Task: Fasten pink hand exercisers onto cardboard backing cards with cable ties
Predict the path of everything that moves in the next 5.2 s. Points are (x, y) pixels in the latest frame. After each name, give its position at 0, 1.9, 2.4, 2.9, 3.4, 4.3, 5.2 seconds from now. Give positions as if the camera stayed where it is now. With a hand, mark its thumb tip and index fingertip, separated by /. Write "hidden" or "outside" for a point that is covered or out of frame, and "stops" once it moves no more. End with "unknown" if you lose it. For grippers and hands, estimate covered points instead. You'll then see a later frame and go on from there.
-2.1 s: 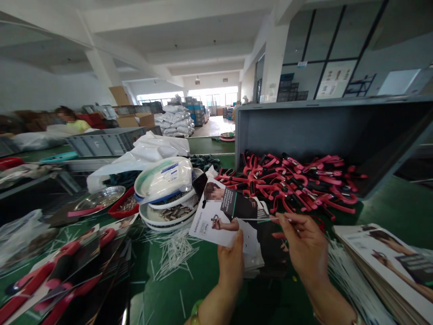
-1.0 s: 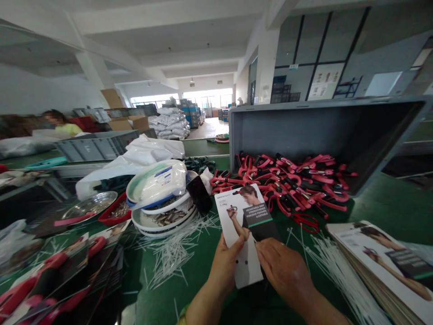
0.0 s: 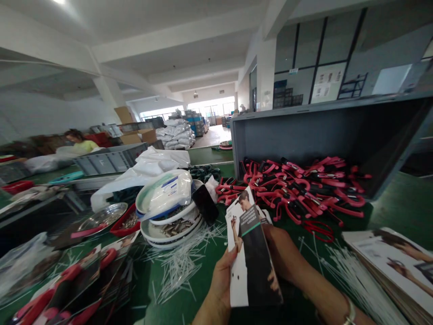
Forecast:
printed cardboard backing card: (252, 253) (259, 248) (261, 249) (253, 253) (251, 251) (254, 247) (254, 247)
white cable tie: (246, 227) hidden (264, 242) hidden hidden hidden hidden
white cable tie: hidden hidden hidden (300, 248) (304, 249) (283, 301) (261, 253)
left hand: (240, 247)/(244, 244) (245, 251)/(244, 244) (256, 252)/(249, 245) (244, 251)/(232, 229) (242, 259)/(231, 236) (240, 254)/(233, 237) (245, 248)/(239, 249)

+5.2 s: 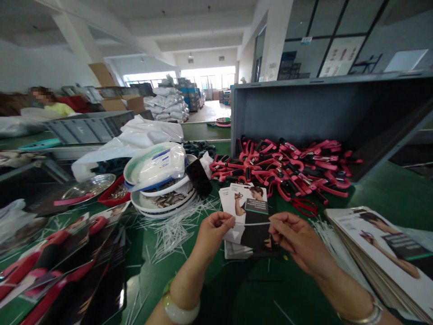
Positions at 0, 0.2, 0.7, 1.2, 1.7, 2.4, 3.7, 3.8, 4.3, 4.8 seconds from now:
printed cardboard backing card: (250, 219) (250, 219) (245, 217) (241, 216) (245, 208) (255, 203) (250, 208) (246, 209) (249, 212) (250, 216)
white cable tie: hidden hidden hidden (251, 215) (255, 192) (264, 192) (257, 197) (254, 196) (245, 206) (239, 213)
white cable tie: (254, 224) (258, 222) (259, 230) (257, 228) (265, 229) (262, 218) (256, 208) (257, 212) (234, 221) (250, 229)
left hand: (239, 219)/(233, 220) (238, 216)/(234, 218) (235, 232)/(225, 234) (234, 225)/(224, 227) (241, 218)/(236, 220) (252, 207)/(247, 209) (246, 205)/(243, 202) (247, 216)/(241, 202) (229, 217)/(228, 221) (236, 227)/(232, 211)
right hand: (269, 220)/(269, 222) (259, 216)/(258, 222) (264, 228)/(261, 231) (258, 226)/(254, 229) (260, 226)/(256, 226) (266, 228)/(263, 213) (261, 235)/(255, 220) (257, 236)/(249, 225) (242, 239)/(235, 227) (261, 172)/(258, 167)

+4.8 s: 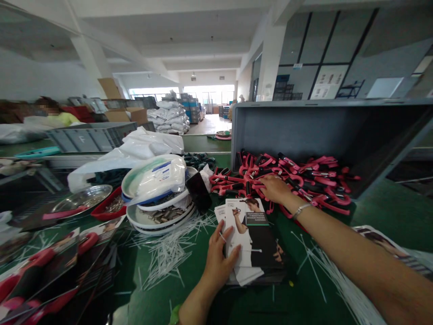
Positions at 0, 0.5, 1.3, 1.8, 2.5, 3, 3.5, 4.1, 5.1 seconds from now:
white cable tie: (240, 231) (245, 233) (244, 226) (243, 222) (249, 224) (251, 224) (251, 224) (248, 221) (252, 234)
pink and black hand exerciser: hidden (292, 167) (247, 238) (250, 238) (254, 237) (255, 237) (255, 236) (256, 241) (253, 243)
left hand: (238, 247)/(233, 228) (242, 255)/(237, 230) (227, 238)/(228, 224) (243, 220)/(240, 212) (248, 221)/(254, 221) (248, 223)/(254, 223) (254, 227)/(256, 226) (252, 227)/(255, 225) (252, 235)/(247, 228)
right hand: (262, 187)/(259, 182) (284, 164)/(286, 162) (260, 254)/(257, 246) (260, 248)/(251, 245) (251, 227)/(250, 230) (250, 227)/(252, 234) (250, 228)/(255, 232) (250, 228)/(246, 227) (263, 253)/(258, 257)

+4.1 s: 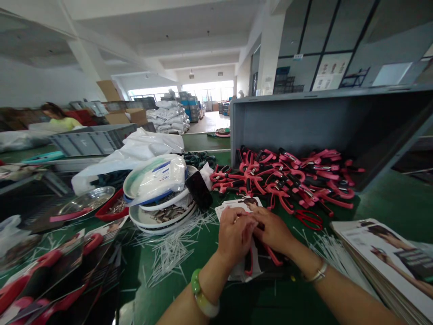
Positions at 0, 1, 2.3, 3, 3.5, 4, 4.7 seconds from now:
white cable tie: (248, 218) (252, 231) hidden hidden hidden hidden hidden
pink and black hand exerciser: (256, 237) (253, 240) (244, 229) (240, 227) stops
left hand: (251, 223)/(254, 221) (252, 232)/(248, 224) (229, 238)/(235, 233) (228, 236)/(233, 234) (227, 236)/(234, 235) (228, 237)/(234, 236) (235, 244)/(234, 235)
right hand: (250, 225)/(246, 223) (263, 249)/(258, 253) (243, 236)/(238, 229) (237, 235)/(233, 220) (237, 235)/(232, 221) (232, 239)/(229, 225) (236, 233)/(233, 237)

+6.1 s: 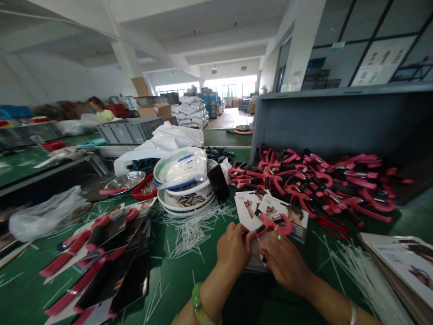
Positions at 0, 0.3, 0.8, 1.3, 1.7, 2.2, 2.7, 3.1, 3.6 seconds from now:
printed cardboard backing card: (276, 227) (280, 224) (278, 227) (268, 231) (270, 229) (271, 229) (271, 228) (272, 228) (266, 227)
pink and black hand exerciser: (271, 231) (273, 229) (270, 229) (263, 226) (264, 225) (266, 223) (266, 223) (266, 224) (262, 227)
red-handled scissors: (332, 227) (332, 227) (332, 227) (329, 224) (344, 244) (296, 235) (292, 234) (289, 238) (292, 242)
left hand: (249, 232)/(247, 234) (258, 237)/(254, 230) (255, 233)/(252, 232) (250, 231)/(246, 233) (256, 225)/(255, 225) (262, 226)/(261, 232) (265, 226)/(265, 231) (257, 220)/(258, 225) (250, 235)/(247, 231)
right hand: (266, 250)/(261, 255) (268, 248)/(265, 256) (268, 253)/(265, 261) (334, 227)/(323, 223) (348, 245)/(328, 232) (298, 235)/(285, 226) (290, 233)/(279, 223) (293, 239)/(279, 228) (283, 260)/(281, 248)

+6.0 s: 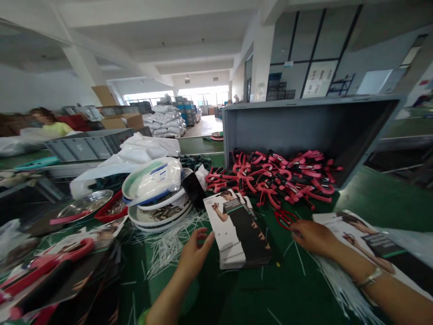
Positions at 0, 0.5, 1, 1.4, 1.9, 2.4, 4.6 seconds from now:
printed cardboard backing card: (230, 219) (231, 219) (232, 218) (228, 210) (228, 208) (231, 212) hidden
white cable tie: hidden hidden hidden (249, 218) (244, 220) (247, 209) (238, 193)
right hand: (292, 235)/(288, 235) (280, 243)/(276, 248) unknown

